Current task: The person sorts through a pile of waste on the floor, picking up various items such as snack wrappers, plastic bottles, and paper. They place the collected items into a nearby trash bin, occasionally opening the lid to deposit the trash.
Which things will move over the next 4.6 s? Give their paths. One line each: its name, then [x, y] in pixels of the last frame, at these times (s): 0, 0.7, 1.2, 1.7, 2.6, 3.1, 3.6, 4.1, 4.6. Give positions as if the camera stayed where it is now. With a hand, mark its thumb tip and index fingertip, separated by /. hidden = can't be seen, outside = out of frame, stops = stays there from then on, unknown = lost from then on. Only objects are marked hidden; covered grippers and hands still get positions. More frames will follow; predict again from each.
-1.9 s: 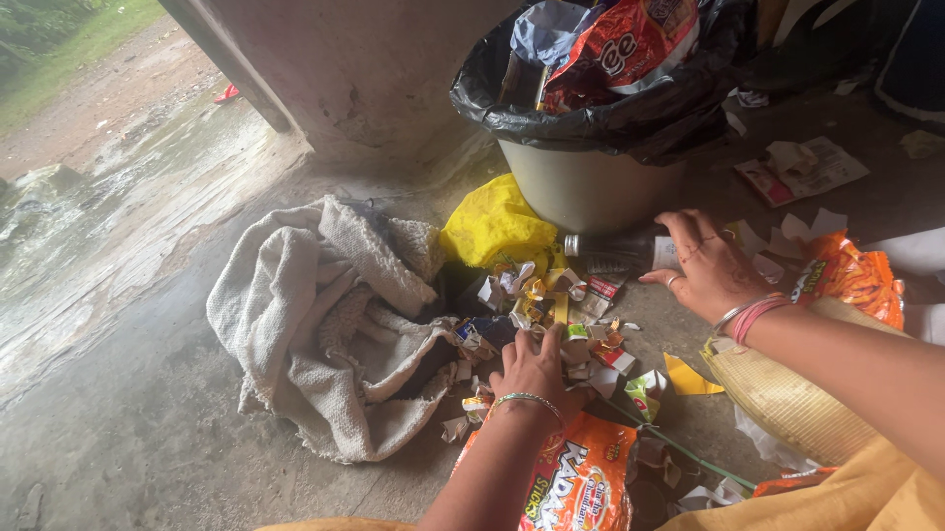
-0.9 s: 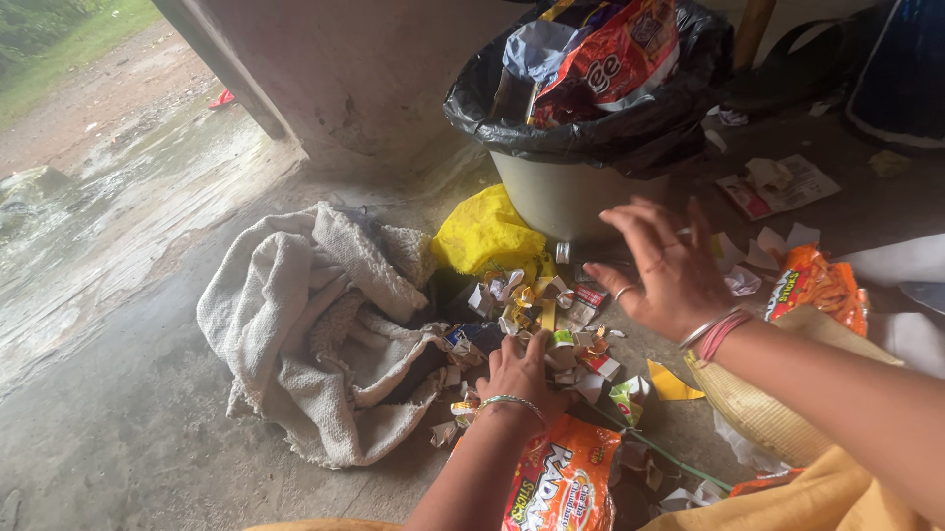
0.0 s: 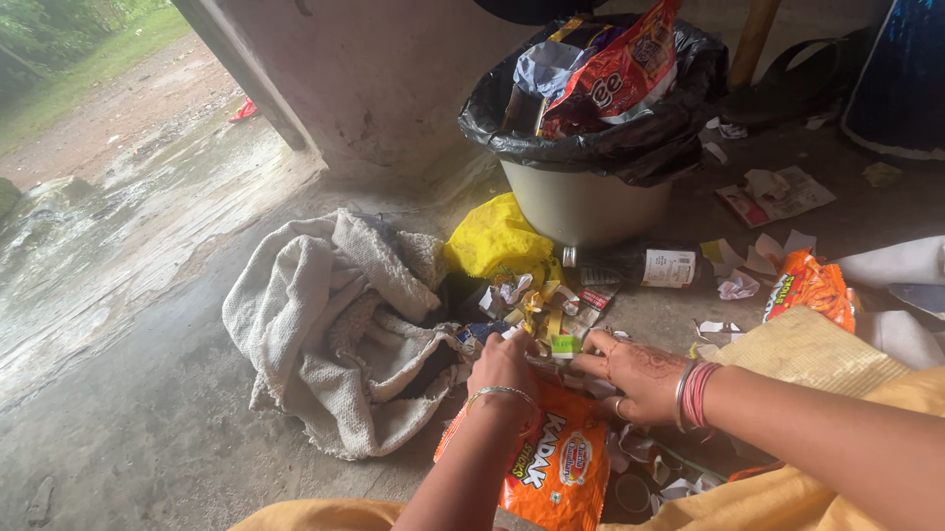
orange Kadak snack wrapper: [546, 450] [559, 386] [580, 333] [557, 328] [563, 328] [580, 324] [585, 353] [570, 356] [554, 236]
left hand: [527, 386]/[533, 351] [510, 316]/[503, 302] [593, 344]/[557, 278] [522, 322]/[522, 284] [547, 330]/[549, 293] [583, 334]/[576, 284] [572, 408]/[546, 338] [536, 339]/[532, 325] [524, 225]/[525, 203]
right hand: [610, 407]/[573, 364] [575, 354]/[570, 319] [589, 321]/[570, 296] [566, 334]/[551, 308] [563, 289]/[548, 280] [584, 314]/[574, 301] [586, 337]/[581, 325] [583, 335]/[570, 328] [567, 208]/[553, 201]

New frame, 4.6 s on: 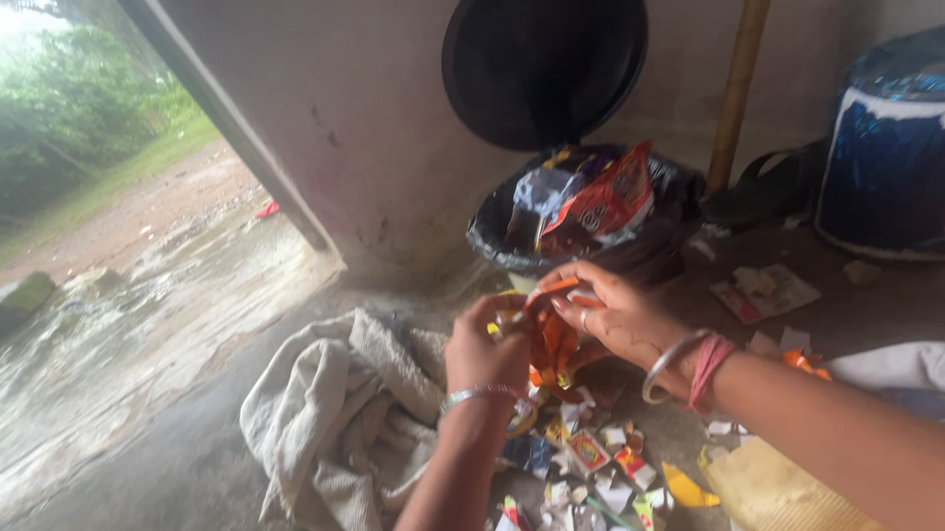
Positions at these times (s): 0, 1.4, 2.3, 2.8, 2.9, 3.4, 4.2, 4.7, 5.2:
orange Kadak snack wrapper: [549, 336] [555, 211] [538, 194] [539, 157] [546, 150] [553, 141] stops
bunch of crumpled paper and foil scraps: [569, 465] [569, 465] [569, 465] [569, 465] [569, 465] [569, 465] [564, 475] [583, 485] [587, 442]
left hand: [521, 325]/[521, 302] [553, 228]/[559, 197] [508, 183]/[514, 151] [490, 201]/[476, 176] [491, 198]/[478, 169] [480, 267]/[472, 260] [584, 488]/[548, 418] outside/[513, 449] [586, 484]/[532, 402]
right hand: [560, 307]/[548, 298] [560, 183]/[578, 173] [543, 116]/[547, 129] [579, 133]/[580, 106] [595, 144]/[590, 116] [514, 214]/[500, 214] [587, 469]/[558, 416] outside/[595, 413] [623, 443]/[597, 383]

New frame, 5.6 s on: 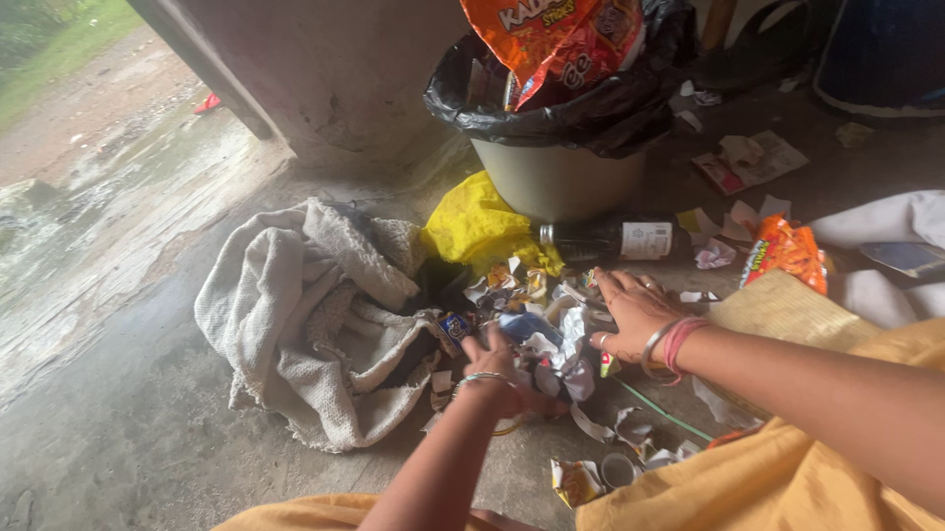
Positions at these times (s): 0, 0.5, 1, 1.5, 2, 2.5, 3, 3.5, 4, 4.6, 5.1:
bunch of crumpled paper and foil scraps: [549, 339] [542, 338] [546, 340] [537, 311] [539, 313] [525, 279] [493, 73] outside outside [547, 28] [551, 34]
left hand: [560, 405]/[486, 324] [572, 395]/[483, 304] [540, 312]/[489, 293] [529, 315]/[513, 300] [527, 296]/[528, 290] [513, 254]/[500, 250] [484, 57]/[466, 54] outside outside [544, 7]/outside [486, 30]/outside
right hand: [596, 340]/[600, 268] [569, 305]/[593, 278] [582, 294]/[596, 269] [548, 313]/[552, 285] [549, 281]/[539, 281] [539, 238]/[527, 248] [511, 15]/[481, 48] outside outside outside outside

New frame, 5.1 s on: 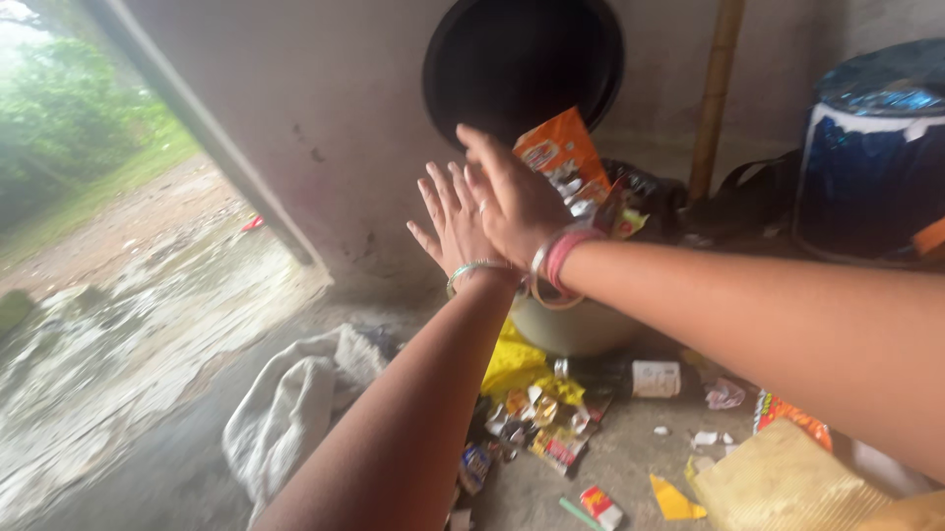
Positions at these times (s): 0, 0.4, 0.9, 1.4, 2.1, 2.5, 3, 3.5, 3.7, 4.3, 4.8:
thin green straw: [583, 515] [583, 515] [583, 515] [583, 515] [583, 515] [583, 515] [592, 513] [603, 512] outside stops
bunch of colourful wrapper and carton scraps: [539, 431] [539, 431] [539, 431] [519, 408] [537, 432] [575, 474] [590, 467] [573, 470] [577, 468] [584, 472] [582, 475]
left hand: [506, 200]/[460, 161] [500, 369]/[460, 324] [519, 419]/[486, 387] [503, 392]/[490, 372] [539, 459]/[528, 430] outside/[541, 456] outside/[581, 513] [602, 511]/[491, 436] outside/[530, 485] outside/[521, 433] [600, 500]/[545, 450]
right hand: [473, 175]/[465, 132] [461, 364]/[454, 317] [525, 420]/[519, 376] [549, 435]/[532, 375] [573, 481]/[539, 426] [615, 505]/[604, 450] outside/[640, 524] [621, 484]/[626, 417] outside/[664, 469] [621, 471]/[618, 408] [641, 479]/[636, 451]

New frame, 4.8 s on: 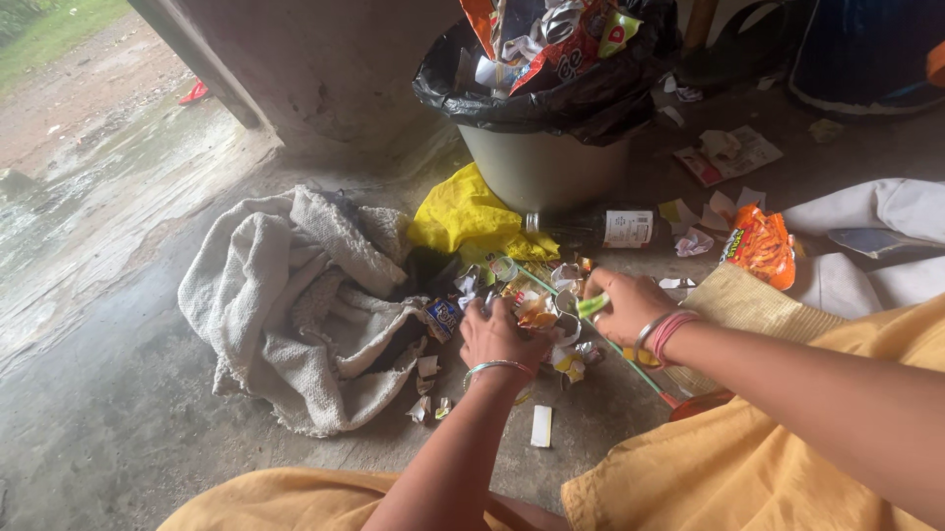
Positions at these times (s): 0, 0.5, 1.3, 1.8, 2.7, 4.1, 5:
thin green straw: [588, 322] [537, 291] [529, 237] [541, 267] [552, 287] [545, 273] [550, 267]
left hand: [557, 340]/[507, 300] [554, 333]/[501, 304] [519, 284]/[520, 293] [554, 282]/[557, 275] [543, 302]/[551, 298] [539, 275]/[522, 286] [558, 287]/[542, 285]
right hand: [598, 322]/[595, 300] [603, 341]/[591, 288] [562, 261]/[558, 274] [555, 262]/[550, 285] [564, 304]/[564, 305] [566, 294]/[564, 302] [563, 270]/[562, 295]

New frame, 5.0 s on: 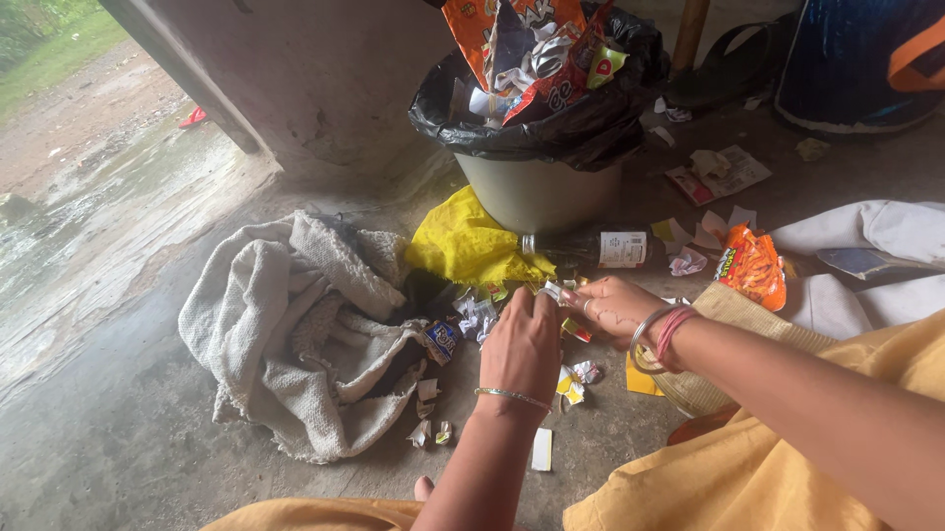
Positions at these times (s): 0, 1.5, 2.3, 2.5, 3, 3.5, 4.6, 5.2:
thin green straw: [555, 294] [558, 288] [542, 268] [522, 186] [409, 185] stops
bunch of colourful wrapper and carton scraps: [573, 354] [573, 354] [573, 354] [573, 354] [573, 354] [526, 330] [541, 326] [531, 319]
left hand: [564, 313]/[547, 311] [556, 299]/[556, 311] [517, 267]/[516, 259] [493, 189]/[464, 171] [480, 188]/[440, 167] [487, 310]/[467, 299] [563, 408]/[508, 327] [569, 369]/[509, 305]
right hand: [567, 293]/[567, 318] [565, 272]/[567, 295] [551, 265]/[539, 263] [533, 180]/[518, 169] [494, 59]/[465, 35] [538, 287]/[523, 281] [567, 373]/[581, 279] [567, 359]/[550, 302]

